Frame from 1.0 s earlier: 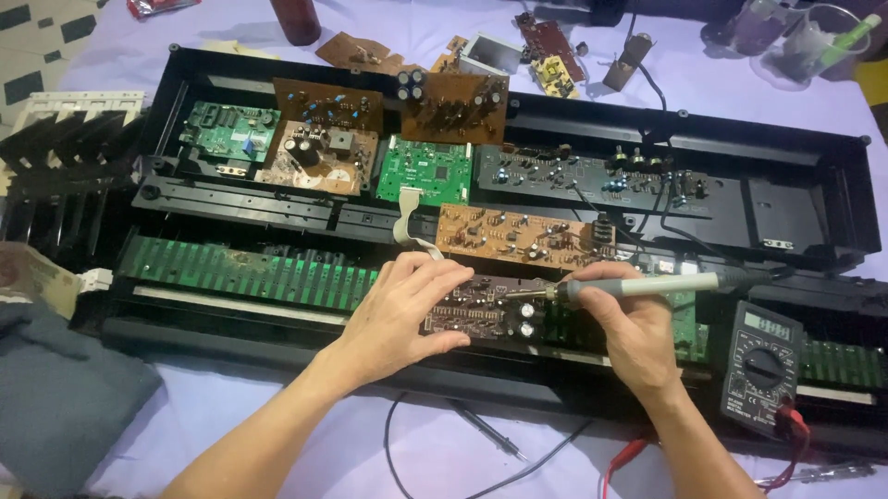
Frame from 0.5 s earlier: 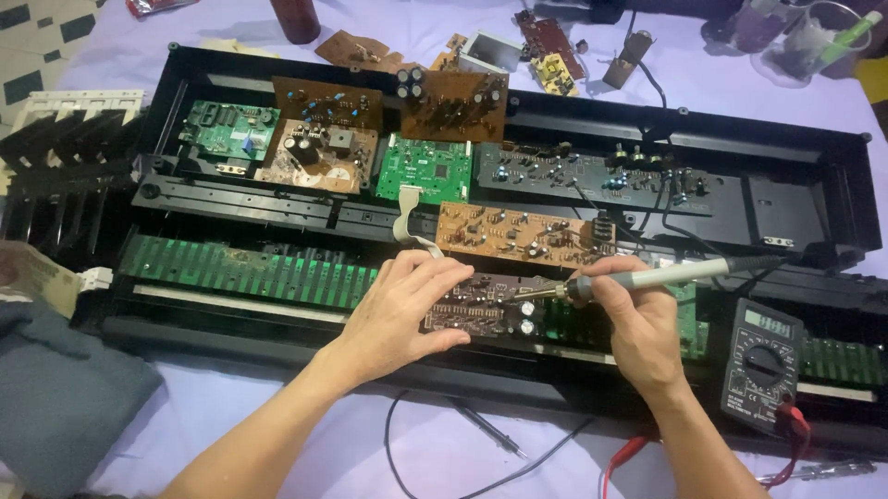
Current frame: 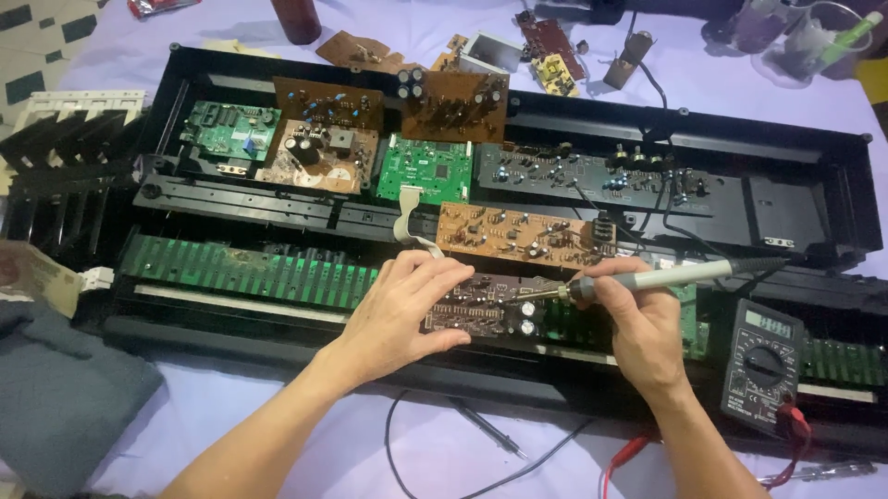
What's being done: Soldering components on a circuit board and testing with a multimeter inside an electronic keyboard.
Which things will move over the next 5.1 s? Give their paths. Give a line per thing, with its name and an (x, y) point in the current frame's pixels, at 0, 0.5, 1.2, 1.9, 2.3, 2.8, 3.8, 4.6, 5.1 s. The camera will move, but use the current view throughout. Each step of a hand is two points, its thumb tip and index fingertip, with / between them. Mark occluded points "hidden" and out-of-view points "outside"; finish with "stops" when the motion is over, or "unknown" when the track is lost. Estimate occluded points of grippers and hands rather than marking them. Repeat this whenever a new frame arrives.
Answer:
grey-handled soldering iron: (638, 280) (636, 281) (636, 280) (631, 285) (625, 289) (625, 288) (639, 281) (721, 274) outside
right hand: (601, 277)/(585, 272) (595, 275)/(582, 270) (594, 276)/(582, 271) (581, 285)/(573, 269) (569, 291)/(565, 273) (571, 292)/(565, 273) (592, 280)/(581, 272) (678, 274)/(661, 281) outside

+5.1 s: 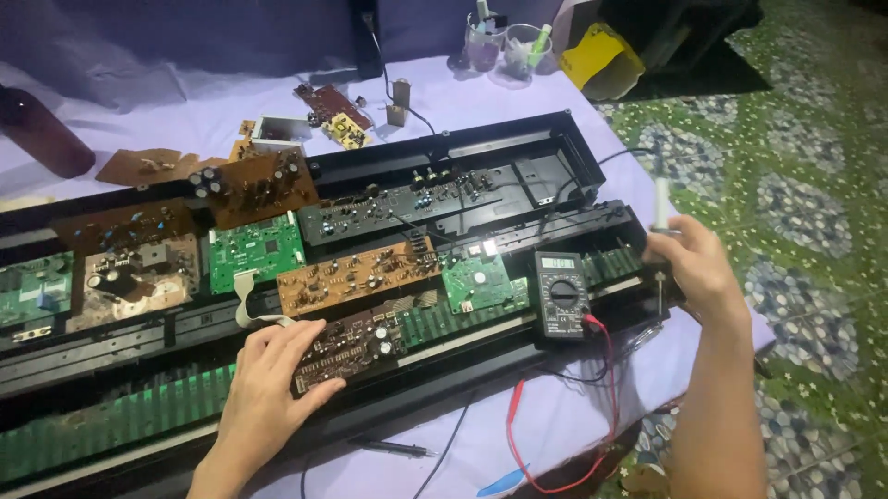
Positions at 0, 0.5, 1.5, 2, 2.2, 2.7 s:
grey-handled soldering iron: (660, 233) (687, 278) (677, 286) stops
black multimeter probe: (394, 448) (394, 448) (394, 448) (391, 456) (390, 465) (340, 419)
red multimeter probe: (516, 399) (516, 399) (515, 398) (514, 401) (518, 410) (486, 332)
left hand: (339, 384)/(321, 323) (339, 385)/(321, 321) (346, 428)/(331, 404) (352, 456)/(371, 459) (351, 471)/(370, 466) (297, 475)/(333, 447)
right hand: (652, 236)/(652, 237) (682, 270)/(682, 262) (509, 417)/(505, 409) (525, 414)/(506, 399) (526, 424)/(514, 414) (496, 354)/(465, 341)

